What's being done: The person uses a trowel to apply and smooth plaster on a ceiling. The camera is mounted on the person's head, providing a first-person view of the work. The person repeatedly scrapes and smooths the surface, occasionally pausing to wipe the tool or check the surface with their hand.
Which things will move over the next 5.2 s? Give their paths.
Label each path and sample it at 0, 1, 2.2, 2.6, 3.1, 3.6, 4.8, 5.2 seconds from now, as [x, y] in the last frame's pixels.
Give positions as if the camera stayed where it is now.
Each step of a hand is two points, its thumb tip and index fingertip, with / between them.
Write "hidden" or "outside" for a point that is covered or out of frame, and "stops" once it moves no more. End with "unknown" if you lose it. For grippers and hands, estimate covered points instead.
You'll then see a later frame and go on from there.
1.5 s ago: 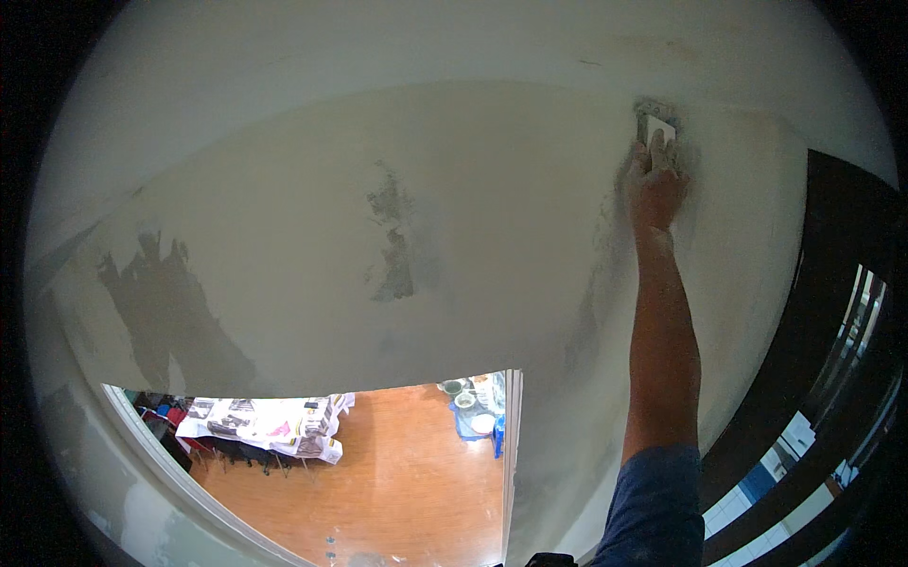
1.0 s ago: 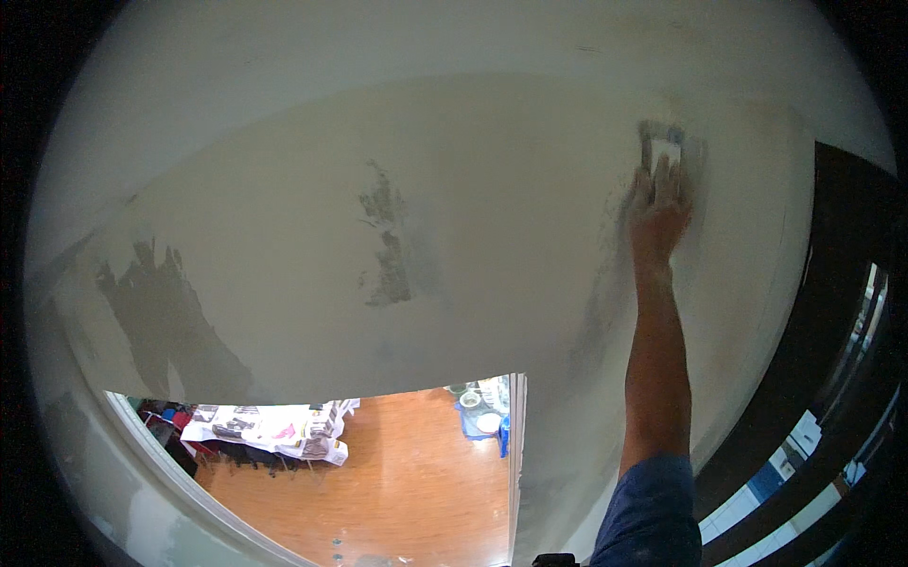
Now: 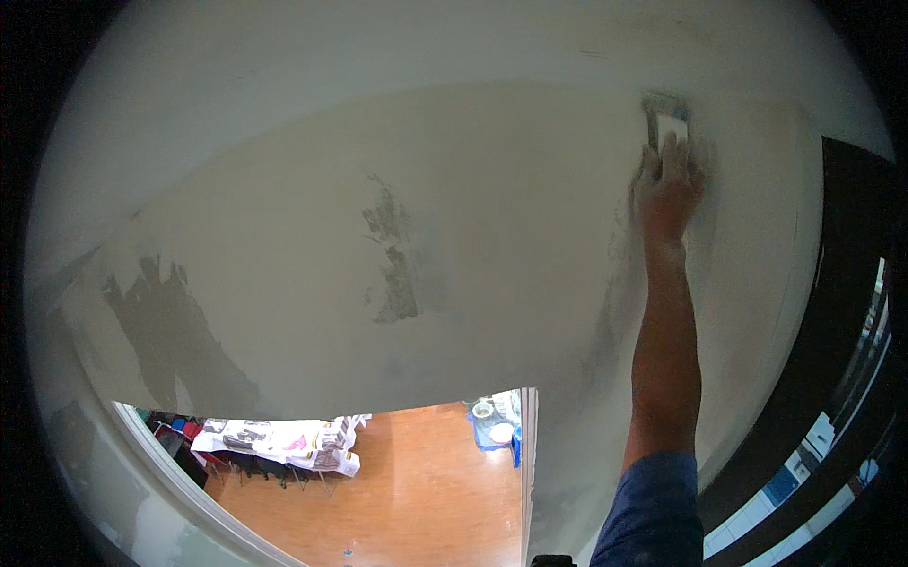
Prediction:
white sanding block with sandpaper: [668, 133] [668, 163] [673, 194] [679, 172] [674, 133] [666, 135] [646, 254] [630, 383]
right hand: [653, 158]/[674, 143] [655, 178]/[676, 162] [651, 202]/[672, 186] [658, 186]/[675, 167] [656, 160]/[676, 141] [646, 171]/[666, 150] [631, 279]/[652, 261] [616, 388]/[639, 377]

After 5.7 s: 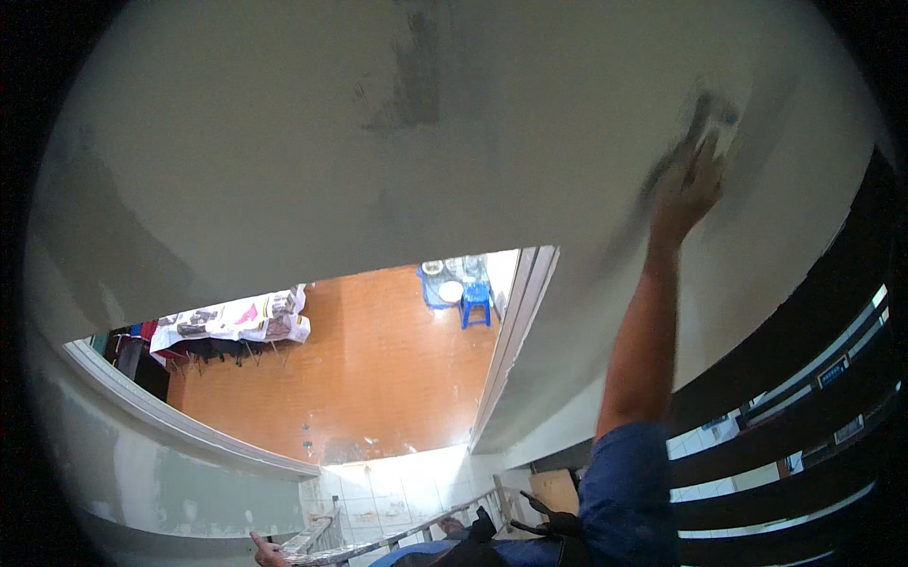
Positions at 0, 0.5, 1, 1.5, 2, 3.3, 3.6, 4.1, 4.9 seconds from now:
white sanding block with sandpaper: [707, 133] [671, 191] [649, 222] [629, 284] [684, 147] [668, 200] [604, 340] [618, 326] [600, 339]
left hand: [253, 534]/[275, 550] [254, 531]/[273, 544] [262, 538]/[275, 547] [266, 527]/[266, 526] [270, 537]/[274, 537] [255, 508]/[266, 518] [253, 504]/[265, 514] [256, 506]/[268, 516] [261, 505]/[273, 516]
right hand: [671, 165]/[700, 149] [642, 224]/[665, 212] [627, 238]/[656, 225] [618, 284]/[643, 282] [654, 181]/[684, 170] [639, 227]/[669, 221] [591, 332]/[612, 332] [599, 325]/[620, 324] [587, 338]/[604, 338]

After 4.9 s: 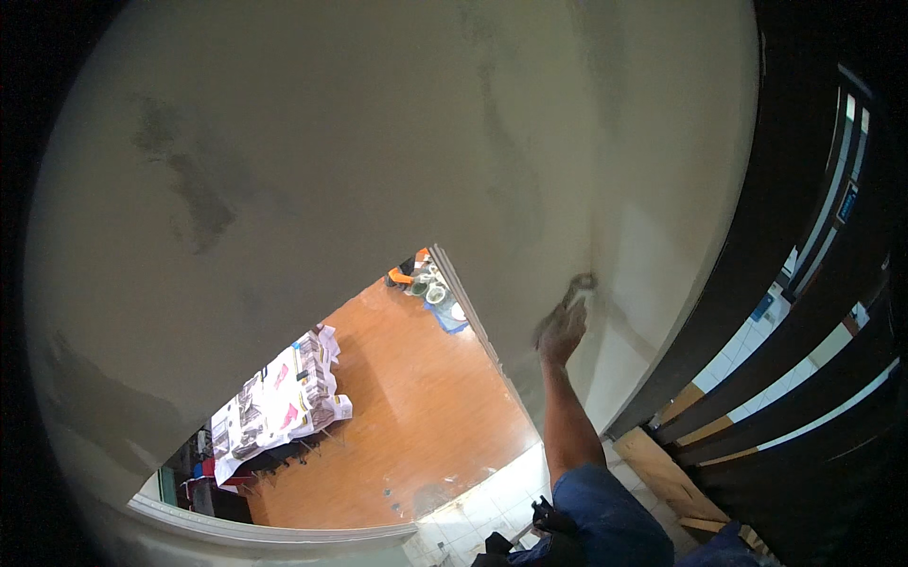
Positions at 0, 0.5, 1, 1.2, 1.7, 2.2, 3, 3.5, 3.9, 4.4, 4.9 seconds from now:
white sanding block with sandpaper: [575, 299] [582, 173] [545, 47] [581, 176] [556, 177] [563, 326] [564, 295] [574, 219] outside outside outside
right hand: [559, 305]/[580, 296] [557, 202]/[583, 180] [518, 86]/[550, 63] [552, 200]/[580, 183] [539, 205]/[565, 184] [555, 320]/[571, 310] [550, 301]/[574, 290] [556, 232]/[578, 212] outside outside outside

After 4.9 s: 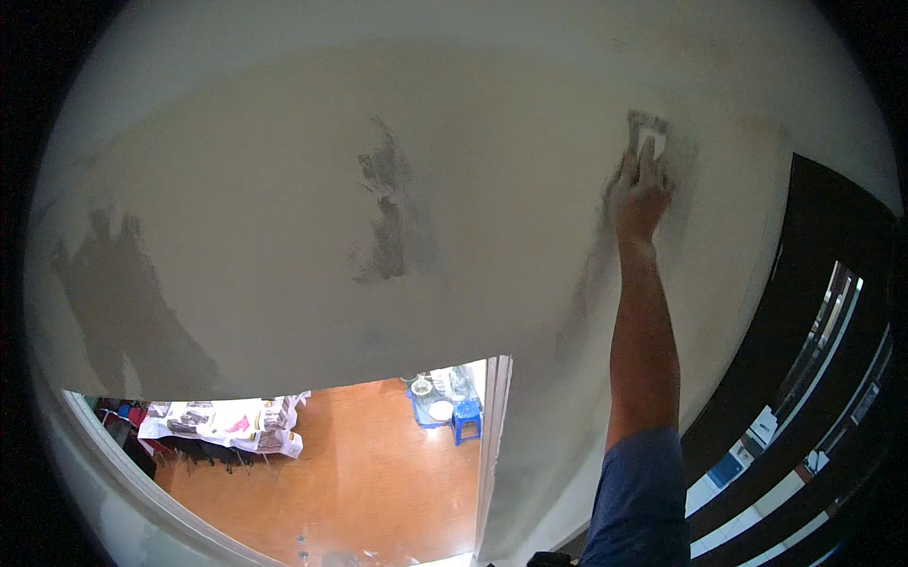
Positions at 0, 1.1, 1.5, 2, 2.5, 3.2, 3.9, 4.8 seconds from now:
white sanding block with sandpaper: [647, 145] [627, 171] [641, 143] [649, 125] [639, 147] [650, 119] [646, 139] [642, 113]
right hand: [620, 166]/[639, 146] [609, 201]/[632, 185] [621, 168]/[640, 153] [621, 164]/[639, 145] [622, 163]/[641, 145] [630, 151]/[648, 135] [624, 163]/[645, 150] [625, 136]/[645, 123]

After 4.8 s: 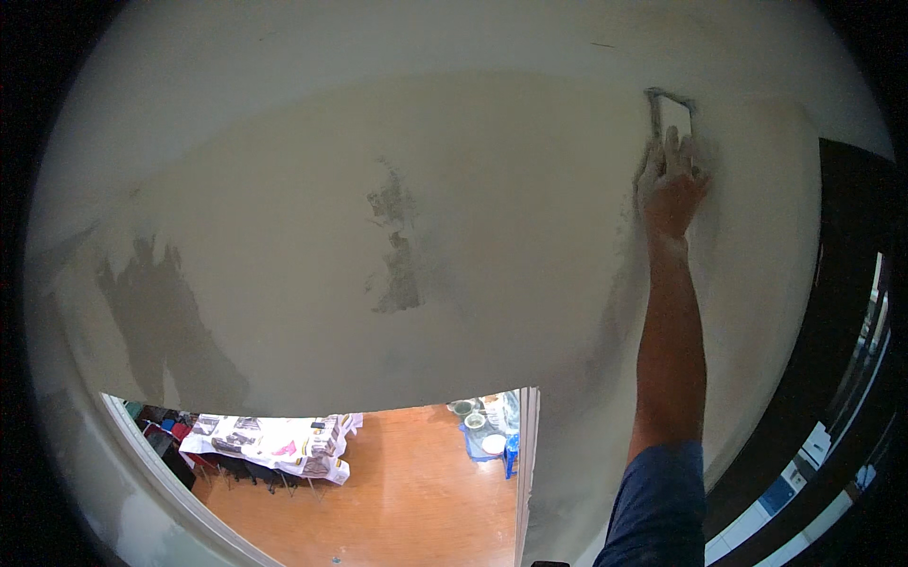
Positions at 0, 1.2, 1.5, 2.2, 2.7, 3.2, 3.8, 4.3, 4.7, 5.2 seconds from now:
white sanding block with sandpaper: [672, 125] [671, 125] [673, 123] [669, 135] [677, 143] [678, 136] [668, 223] [671, 194] [653, 318] [655, 315]
right hand: [658, 152]/[677, 135] [661, 157]/[676, 137] [662, 148]/[679, 130] [649, 169]/[667, 151] [658, 169]/[675, 151] [666, 171]/[685, 155] [648, 257]/[668, 237] [650, 226]/[671, 208] [629, 347]/[650, 332] [628, 341]/[651, 327]

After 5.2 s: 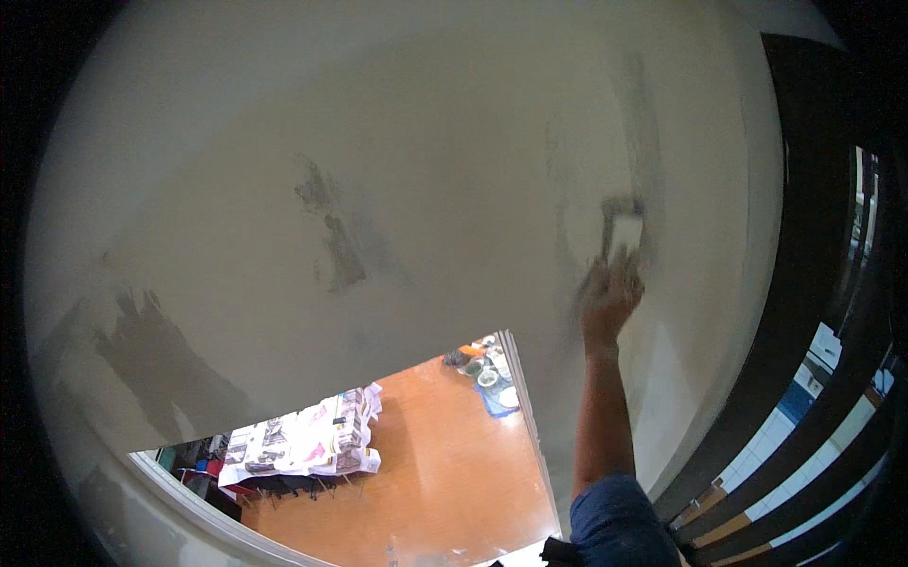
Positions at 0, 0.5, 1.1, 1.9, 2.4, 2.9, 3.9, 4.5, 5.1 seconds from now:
white sanding block with sandpaper: [623, 234] [585, 56] [588, 464] [628, 557] [574, 548] [530, 549] hidden hidden hidden
left hand: outside outside outside outside outside outside [231, 563]/[221, 543] [198, 520]/[183, 493] outside
right hand: [599, 265]/[621, 246] [568, 96]/[587, 73] [583, 450]/[606, 451] outside/[645, 566] [572, 544]/[586, 540] [529, 543]/[543, 539] outside outside outside

